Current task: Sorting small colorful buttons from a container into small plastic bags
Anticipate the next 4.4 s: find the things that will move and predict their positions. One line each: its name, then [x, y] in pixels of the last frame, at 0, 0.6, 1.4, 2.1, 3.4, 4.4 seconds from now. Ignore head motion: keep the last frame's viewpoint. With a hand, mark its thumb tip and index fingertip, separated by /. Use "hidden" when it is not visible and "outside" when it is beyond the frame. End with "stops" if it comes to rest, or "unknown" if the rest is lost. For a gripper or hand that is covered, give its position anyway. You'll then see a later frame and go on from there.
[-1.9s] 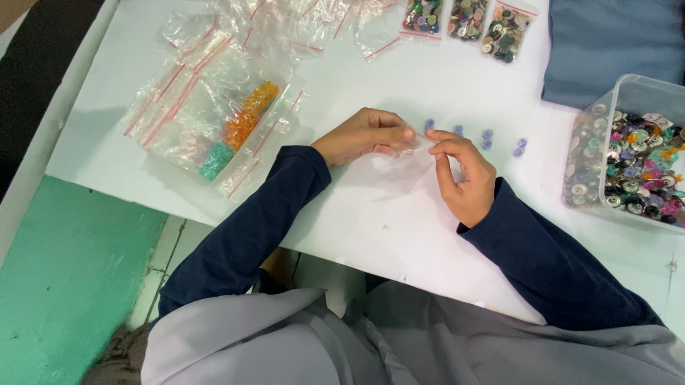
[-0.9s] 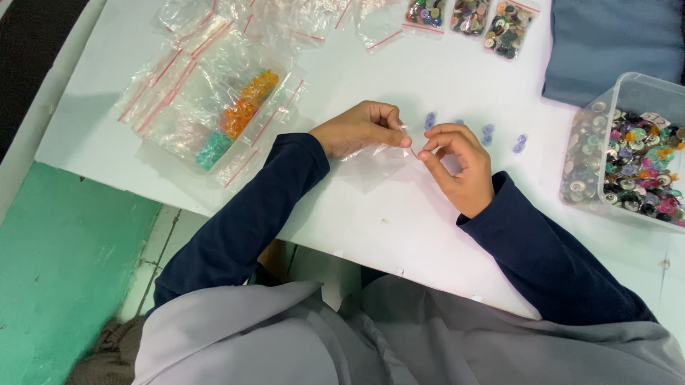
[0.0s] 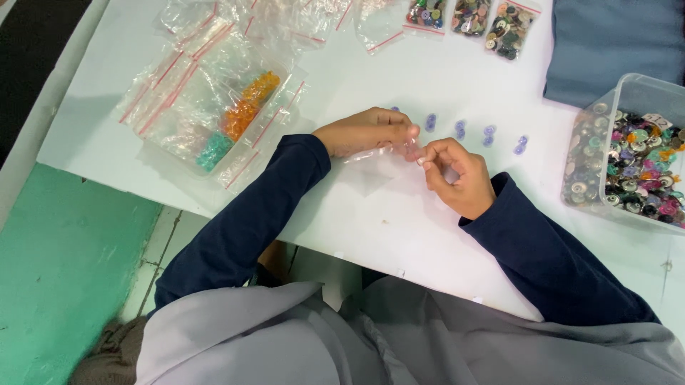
small clear zip bag: [383, 158] [404, 154] [396, 163] [360, 118] [407, 137] [404, 134]
pair of purple buttons: [394, 110] [394, 110] [394, 110] [394, 110] [439, 123] hidden
left hand: [416, 139]/[413, 142] [382, 76]/[390, 100] [417, 159]/[428, 140] [375, 86]/[397, 86] [422, 142]/[426, 130] [427, 106]/[443, 113]
right hand: [425, 164]/[426, 164] [439, 148]/[446, 131] [428, 153]/[435, 155] [404, 151]/[398, 126] [444, 131]/[456, 124] [445, 132]/[442, 125]

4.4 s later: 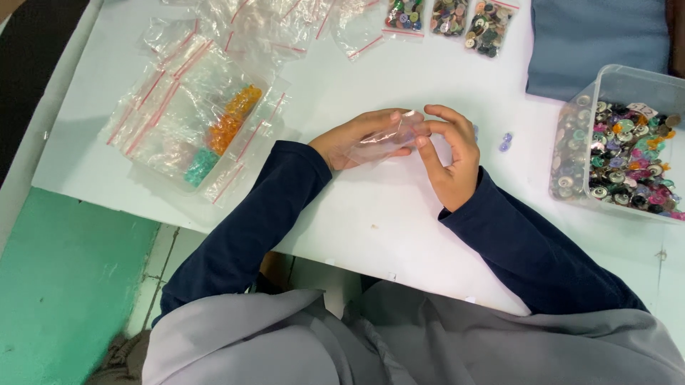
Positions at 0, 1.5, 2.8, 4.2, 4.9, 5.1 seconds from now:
small clear zip bag: [383, 140] [388, 137] [381, 123] [388, 145] [392, 143] [398, 150]
pair of purple buttons: [475, 132] hidden hidden hidden hidden [441, 148]
left hand: [402, 111]/[421, 116] [403, 110]/[418, 113] [383, 82]/[409, 99] [408, 124]/[422, 124] [410, 112]/[420, 125] [423, 123]/[431, 139]
right hand: [422, 136]/[419, 129] [441, 122]/[456, 116] [429, 135]/[437, 108] [456, 129]/[440, 123] [462, 148]/[448, 132] [453, 144]/[448, 138]

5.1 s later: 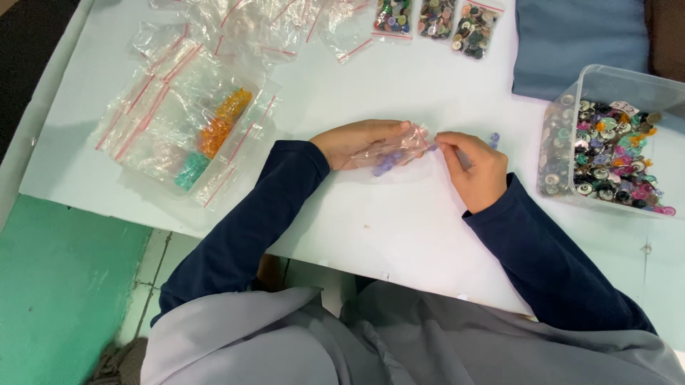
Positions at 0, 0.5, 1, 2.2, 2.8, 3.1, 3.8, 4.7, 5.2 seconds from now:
small clear zip bag: [390, 150] [397, 133] [396, 126] [402, 141] [400, 134] [400, 137] [412, 162] [404, 146] [414, 148]
pair of purple buttons: [493, 140] [493, 140] [493, 140] hidden [499, 132] [485, 137] [439, 153] hidden hidden
left hand: [414, 122]/[421, 138] [415, 98]/[428, 112] [404, 88]/[417, 107] [416, 121]/[432, 113] [407, 108]/[421, 104] [409, 111]/[422, 105] [428, 152]/[445, 145] [411, 125]/[429, 115] [412, 136]/[434, 119]
right hand: [443, 143]/[439, 137] [443, 150]/[439, 134] [434, 152]/[426, 143] [462, 139]/[465, 126] [487, 141]/[488, 118] [466, 142]/[457, 134] [450, 152]/[449, 149] [451, 150]/[459, 129] [419, 169]/[429, 161]

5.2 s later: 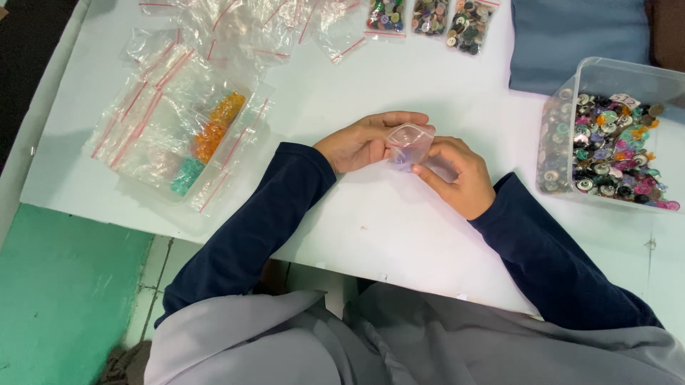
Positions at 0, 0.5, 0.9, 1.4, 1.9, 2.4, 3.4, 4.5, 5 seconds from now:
small clear zip bag: [408, 147] [435, 121] [428, 126] [434, 122] [430, 123] [433, 132] [430, 133] [427, 115] [438, 119]
left hand: [405, 134]/[428, 117] [410, 140]/[426, 124] [415, 137]/[419, 134] [421, 148]/[424, 140] [418, 148]/[414, 141] [422, 153]/[420, 143] [415, 156]/[408, 153] [415, 145]/[414, 142] [418, 147]/[417, 144]
right hand: [414, 168]/[424, 159] [436, 143]/[440, 143] [431, 149]/[431, 147] [437, 142]/[436, 142] [439, 150]/[437, 141] [429, 157]/[430, 142] [428, 151]/[431, 150] [450, 142]/[447, 134] [449, 143]/[450, 140]

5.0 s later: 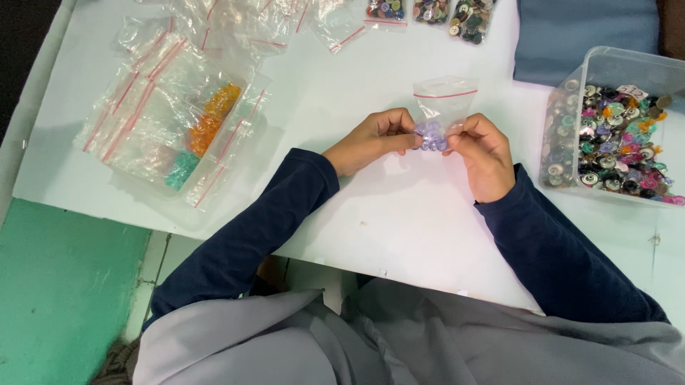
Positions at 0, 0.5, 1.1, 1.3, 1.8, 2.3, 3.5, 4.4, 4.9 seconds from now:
small clear zip bag: [441, 113] [444, 113] [447, 122] [449, 124] [451, 119] [443, 126] [437, 124] [429, 126] [435, 137]
right hand: [452, 138]/[453, 135] [455, 139]/[454, 134] [436, 154]/[442, 132] [434, 151]/[442, 129] [446, 134]/[440, 130] [436, 144]/[439, 128] [432, 149]/[433, 132] [429, 152]/[432, 139] [436, 145]/[433, 137]

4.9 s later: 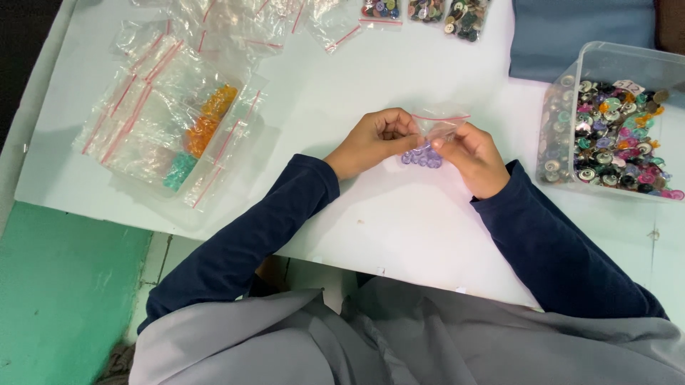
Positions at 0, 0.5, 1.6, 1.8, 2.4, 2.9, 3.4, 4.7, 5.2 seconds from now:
small clear zip bag: [432, 136] [436, 134] [436, 125] [435, 123] [439, 121] [436, 112] [433, 121] [424, 147] [421, 154]
left hand: [420, 142]/[419, 135] [419, 140]/[421, 136] [420, 136]/[421, 131] [419, 134]/[419, 129] [423, 142]/[423, 140] [420, 137]/[421, 132] [416, 143]/[418, 140] [415, 133]/[413, 145] [407, 124]/[410, 141]
right hand: [434, 143]/[431, 135] [434, 142]/[434, 131] [441, 137]/[439, 126] [443, 143]/[439, 127] [444, 142]/[443, 126] [444, 134]/[454, 119] [435, 140]/[444, 124] [441, 125]/[423, 148] [441, 126]/[421, 139]

